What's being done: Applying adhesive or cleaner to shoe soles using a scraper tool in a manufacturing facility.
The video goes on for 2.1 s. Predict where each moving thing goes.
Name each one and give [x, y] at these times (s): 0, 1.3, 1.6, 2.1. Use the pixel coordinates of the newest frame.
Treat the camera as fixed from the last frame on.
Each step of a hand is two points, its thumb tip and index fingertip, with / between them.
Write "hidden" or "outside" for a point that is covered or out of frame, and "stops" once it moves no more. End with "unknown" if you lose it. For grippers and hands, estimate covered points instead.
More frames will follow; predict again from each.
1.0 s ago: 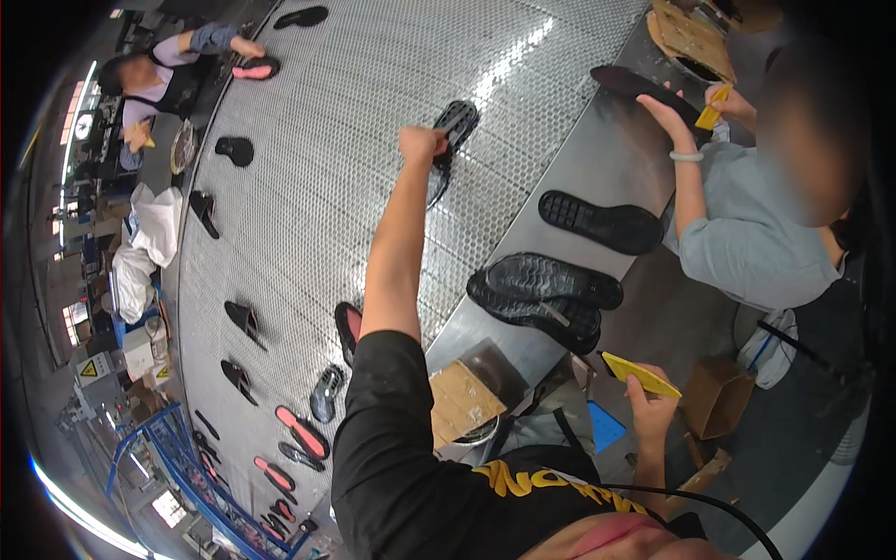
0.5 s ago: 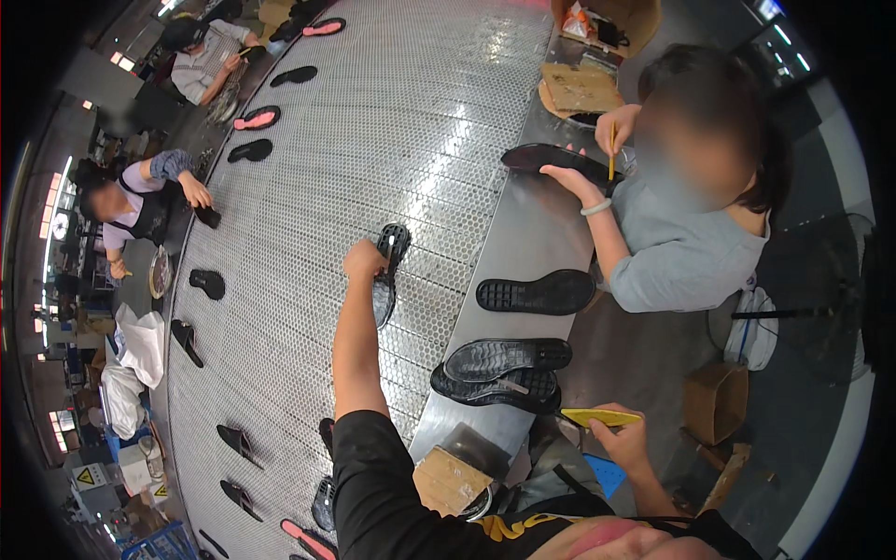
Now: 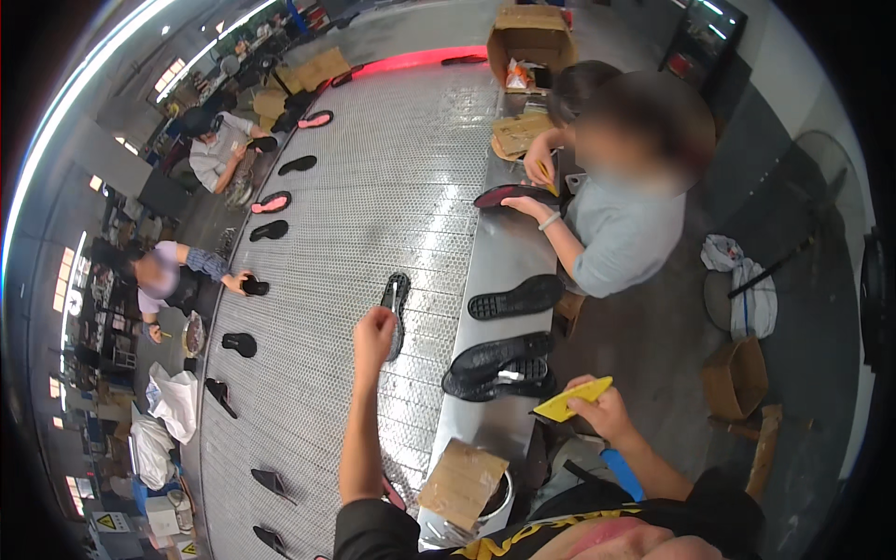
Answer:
yellow scraper brush: [573, 400] [573, 409] [582, 433] [775, 262]
left hand: [391, 319]/[388, 322] [521, 438]/[531, 471] [485, 477]/[507, 500] [515, 471]/[537, 491]
right hand: [571, 400]/[568, 395] [594, 420]/[595, 415] [595, 446]/[588, 429] [755, 305]/[758, 293]

